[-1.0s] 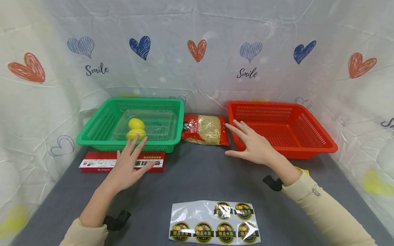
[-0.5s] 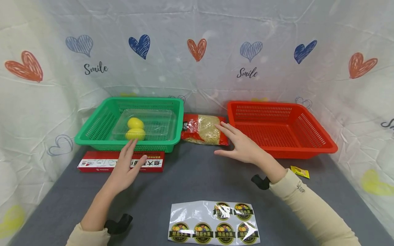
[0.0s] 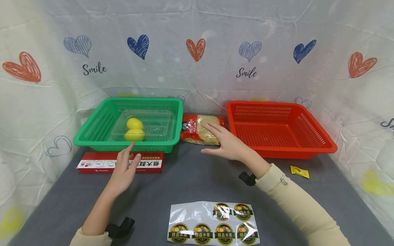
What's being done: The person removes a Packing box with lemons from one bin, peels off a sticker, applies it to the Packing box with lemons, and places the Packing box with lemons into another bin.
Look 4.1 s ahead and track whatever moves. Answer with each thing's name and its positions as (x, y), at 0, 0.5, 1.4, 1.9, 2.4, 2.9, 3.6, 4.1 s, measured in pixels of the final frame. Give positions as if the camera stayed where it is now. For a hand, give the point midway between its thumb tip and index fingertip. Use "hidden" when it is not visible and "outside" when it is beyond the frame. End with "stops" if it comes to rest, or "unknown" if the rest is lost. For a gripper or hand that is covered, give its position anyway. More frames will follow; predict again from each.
left hand: (135, 149) (132, 150) (128, 144) (131, 141) stops
right hand: (201, 138) (189, 136) (170, 133) (160, 133) (153, 128) (156, 123) stops

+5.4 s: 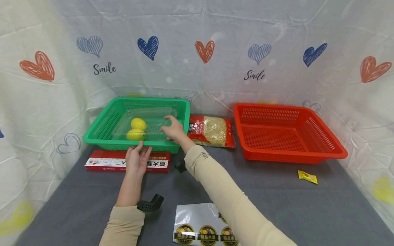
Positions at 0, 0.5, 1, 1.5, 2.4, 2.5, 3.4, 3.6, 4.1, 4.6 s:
clear plastic box with two lemons: (147, 124) (146, 121) (150, 116) (154, 112) (178, 121) (182, 122) (202, 142) (206, 147) (211, 161) (212, 170)
right hand: (161, 122) (162, 119) (168, 114) (177, 111) (207, 117) (211, 119) (235, 141) (239, 145) (246, 159) (245, 168)

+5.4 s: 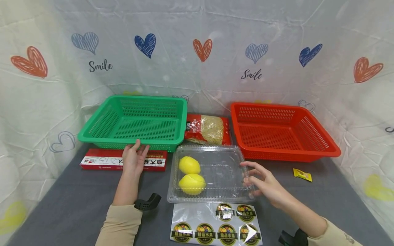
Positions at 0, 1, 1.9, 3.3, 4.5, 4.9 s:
left hand: (136, 141) (136, 141) (136, 141) (147, 156) (187, 203) (200, 213)
right hand: (241, 172) (238, 168) (236, 168) (252, 183) (232, 208) (227, 207)

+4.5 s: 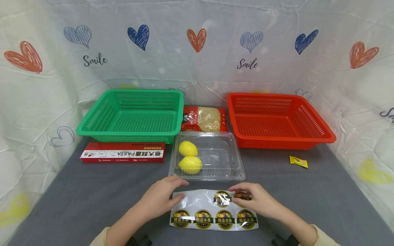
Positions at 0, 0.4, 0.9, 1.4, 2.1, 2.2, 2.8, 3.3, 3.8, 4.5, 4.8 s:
round black and gold fruit sticker: (222, 199) (222, 199) (222, 199) (222, 199) (222, 198) (222, 198) (222, 200) (222, 201) (226, 197) (223, 192) (219, 189)
left hand: (185, 193) (197, 202) (207, 207) (206, 210) (206, 210) (206, 209) (206, 209) (206, 209) (206, 211) (213, 194) (211, 189)
right hand: (228, 196) (224, 195) (223, 195) (223, 197) (224, 197) (224, 197) (225, 200) (227, 200) (230, 197) (227, 189) (224, 186)

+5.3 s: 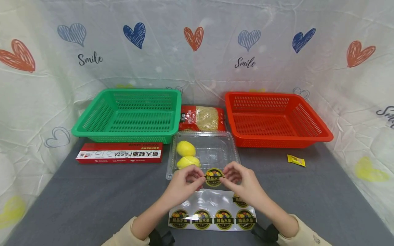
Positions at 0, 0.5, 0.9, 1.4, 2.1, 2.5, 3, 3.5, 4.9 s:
round black and gold fruit sticker: (214, 178) (210, 166) (208, 158) (206, 152) stops
left hand: (204, 179) (201, 168) (199, 159) (197, 152) (197, 151) (197, 152) (197, 153) (194, 153) (180, 145)
right hand: (220, 178) (216, 168) (214, 158) (212, 152) (209, 151) (209, 151) (209, 151) (211, 150) (228, 146)

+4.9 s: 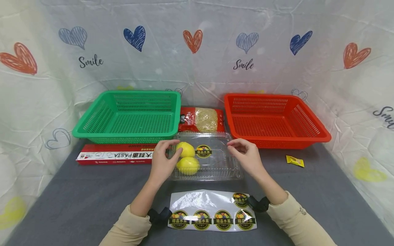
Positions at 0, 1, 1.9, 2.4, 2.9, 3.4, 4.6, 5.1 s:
right hand: (227, 147) (251, 143) (265, 143) (276, 139) (282, 137) (288, 136) stops

